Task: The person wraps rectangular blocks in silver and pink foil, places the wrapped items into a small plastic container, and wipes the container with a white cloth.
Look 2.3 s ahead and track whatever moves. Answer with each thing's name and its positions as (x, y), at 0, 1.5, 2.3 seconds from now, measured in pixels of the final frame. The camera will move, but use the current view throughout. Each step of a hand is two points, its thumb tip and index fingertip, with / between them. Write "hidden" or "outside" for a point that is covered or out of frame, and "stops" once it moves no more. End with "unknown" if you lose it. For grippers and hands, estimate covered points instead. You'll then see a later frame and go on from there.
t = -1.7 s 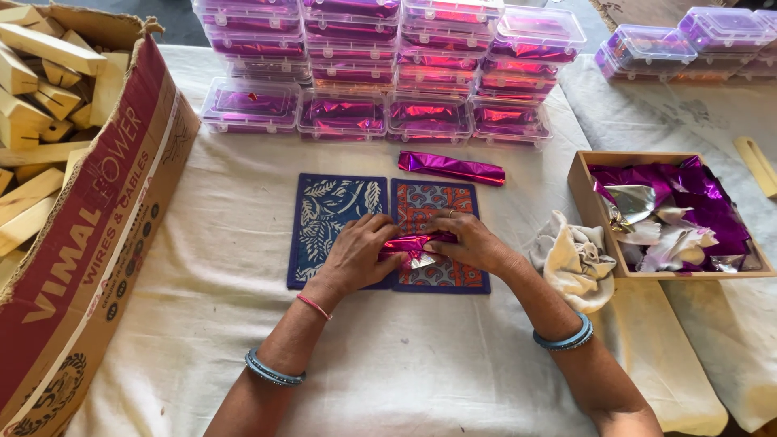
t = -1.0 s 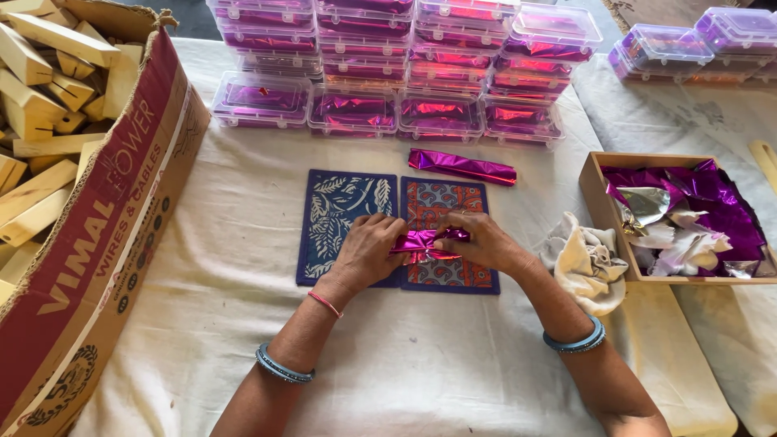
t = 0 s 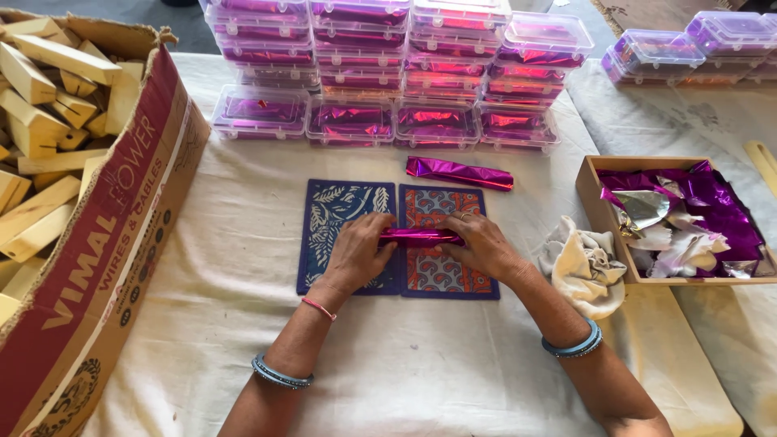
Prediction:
pink foil-wrapped block: (419, 237) (402, 173) (402, 173)
right hand: (440, 247)/(441, 229) (434, 233)/(431, 209) (434, 224)/(432, 214)

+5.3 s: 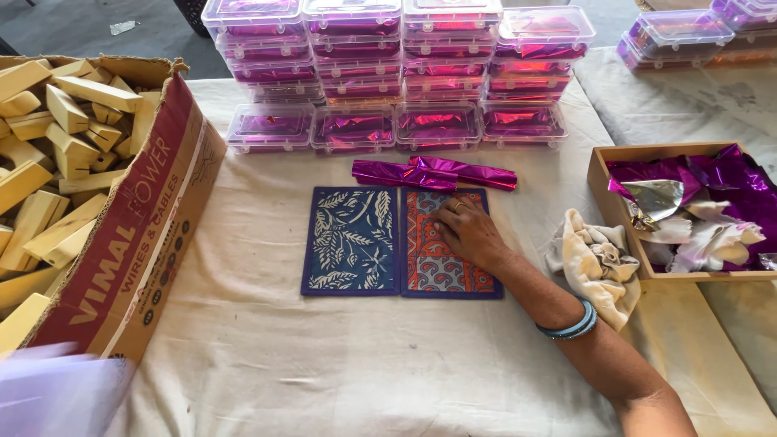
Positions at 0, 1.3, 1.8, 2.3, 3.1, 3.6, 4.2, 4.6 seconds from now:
white cloth: (595, 265) (420, 257) (424, 229) (414, 245) (485, 263) (462, 260) (408, 290) (433, 234)
clear plastic hinged container: hidden (420, 264) (417, 266) (421, 263) (429, 251) (437, 264) (427, 251) (427, 266)
right hand: (437, 225)/(433, 214) (430, 280)/(413, 257) (398, 246)/(392, 223) (404, 261)/(393, 236) (482, 249)/(476, 225) (494, 245)/(491, 222) (415, 301)/(415, 263) (446, 219)/(452, 190)

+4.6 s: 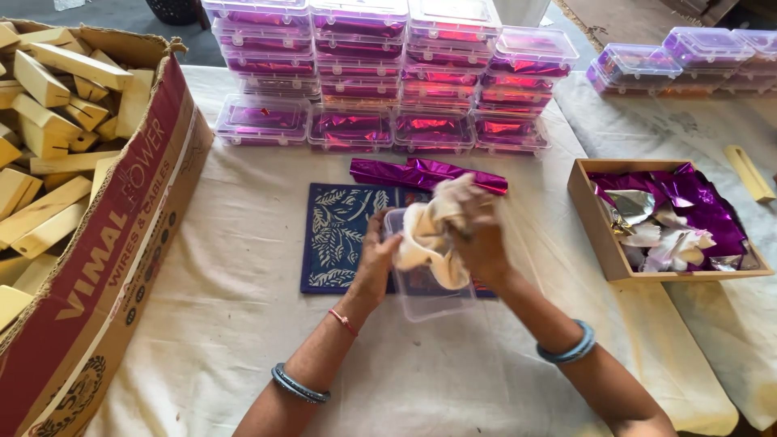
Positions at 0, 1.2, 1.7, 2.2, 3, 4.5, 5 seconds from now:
white cloth: (437, 233) (425, 254) (417, 294) (424, 290) (462, 306) (445, 335) (450, 332)
clear plastic hinged container: (429, 265) (426, 266) (426, 267) (430, 270) (438, 279) (436, 274) (437, 272)
left hand: (399, 231)/(391, 206) (396, 247)/(398, 209) (383, 220)/(403, 219) (386, 220)/(408, 221) (409, 231)/(410, 228) (395, 226)/(402, 227) (396, 226)/(401, 227)
right hand: (450, 219)/(458, 191) (424, 236)/(423, 210) (410, 297)/(398, 274) (411, 283)/(401, 264) (465, 286)/(456, 259) (433, 339)/(428, 316) (440, 329)/(438, 308)

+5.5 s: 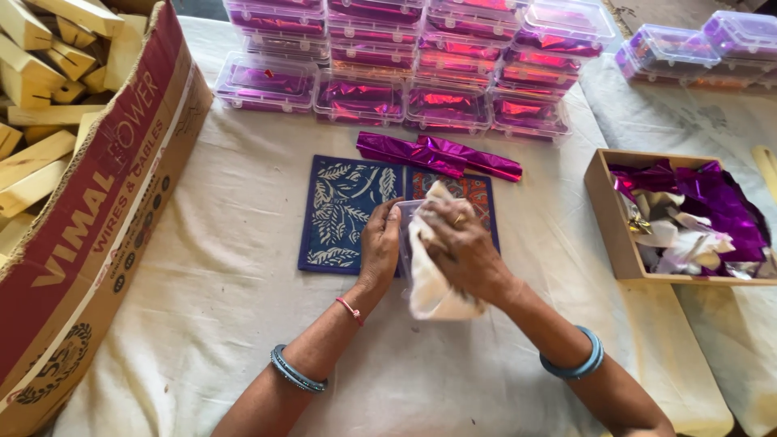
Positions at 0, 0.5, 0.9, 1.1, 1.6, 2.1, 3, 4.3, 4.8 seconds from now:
white cloth: (439, 261) (431, 253) (446, 304) (469, 340) (590, 274) stops
clear plastic hinged container: (435, 255) (436, 257) (434, 258) (435, 257) (421, 237) (416, 239) (451, 235) (443, 246) (432, 237)
left hand: (396, 207)/(403, 201) (393, 207)/(401, 202) (389, 210)/(398, 207) (385, 208)/(395, 204) (367, 199)/(375, 192) (350, 189)/(370, 193) (431, 232)/(406, 184) (405, 214)/(410, 229) (388, 199)/(399, 209)
right hand: (425, 246)/(420, 218) (418, 233)/(417, 206) (447, 298)/(446, 266) (477, 328)/(482, 304) (455, 314)/(481, 244) (440, 294)/(449, 240) (481, 260)/(488, 218) (495, 231)/(492, 216) (473, 245)/(475, 219)

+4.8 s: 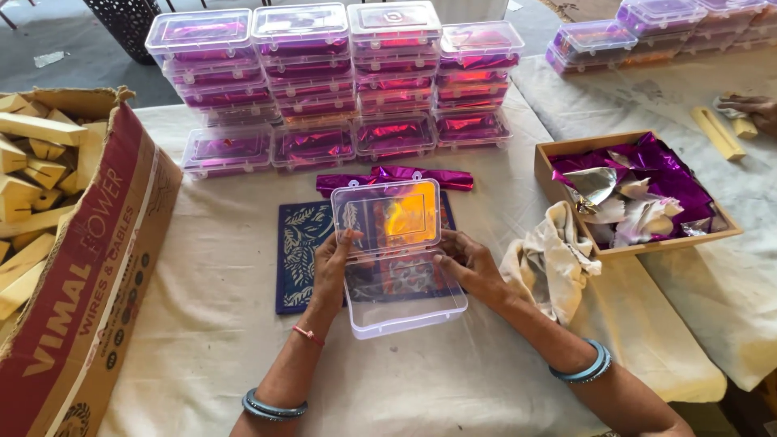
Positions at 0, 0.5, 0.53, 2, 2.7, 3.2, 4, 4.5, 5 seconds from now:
pink foil-wrapped block: (425, 177) (425, 177) (425, 177) (425, 177) (414, 181) (423, 202) (340, 267) (356, 259) (347, 257)
clear plastic hinged container: (397, 259) (398, 259) (399, 259) (374, 256) (374, 251) (374, 250) (362, 249) (369, 249) (363, 252)
left hand: (348, 232)/(362, 238) (350, 233)/(366, 241) (350, 233)/(366, 242) (323, 231)/(329, 238) (321, 230)/(328, 238) (319, 229)/(326, 235) (342, 276)/(339, 259) (348, 282)/(341, 258) (348, 287)/(338, 262)
right hand: (437, 258)/(436, 233) (438, 256)/(439, 233) (438, 255)/(439, 233) (434, 180)/(434, 170) (431, 186)/(434, 174) (455, 213)/(447, 197) (381, 265)/(373, 246) (426, 261)/(420, 235) (410, 257)/(407, 247)

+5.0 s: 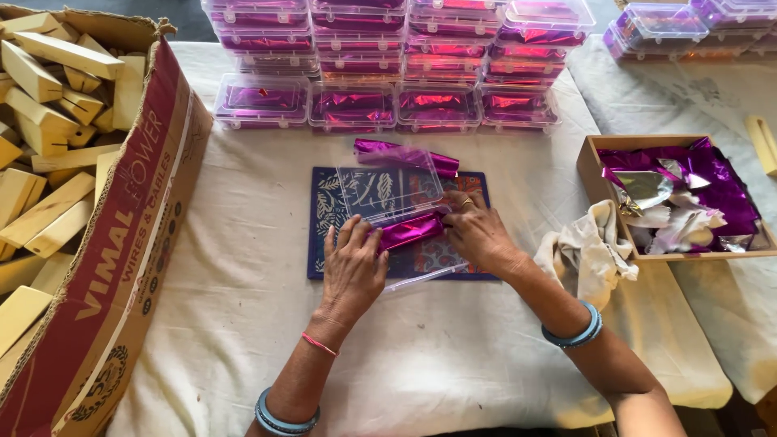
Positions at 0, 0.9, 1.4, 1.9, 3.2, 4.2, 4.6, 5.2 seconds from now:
pink foil-wrapped block: (407, 158) (407, 158) (399, 155) (413, 153) (380, 241) (384, 248) (393, 250) (385, 249)
pink foil-wrapped block: (410, 229) (377, 226) stops
clear plastic hinged container: (401, 222) (398, 215) (380, 211) stops
left hand: (385, 256)/(377, 230) (362, 239)/(353, 230) (339, 231)/(330, 208) (334, 229)/(327, 233) (349, 233)/(345, 233) (350, 243)/(347, 237) (350, 243)/(343, 237) (351, 245)/(343, 250)
right hand: (448, 233)/(445, 222) (453, 216)/(452, 212) (416, 156)/(419, 143) (425, 163)/(428, 144) (396, 246)/(395, 228) (412, 252)/(408, 233) (437, 251)/(434, 237) (420, 251)/(427, 247)

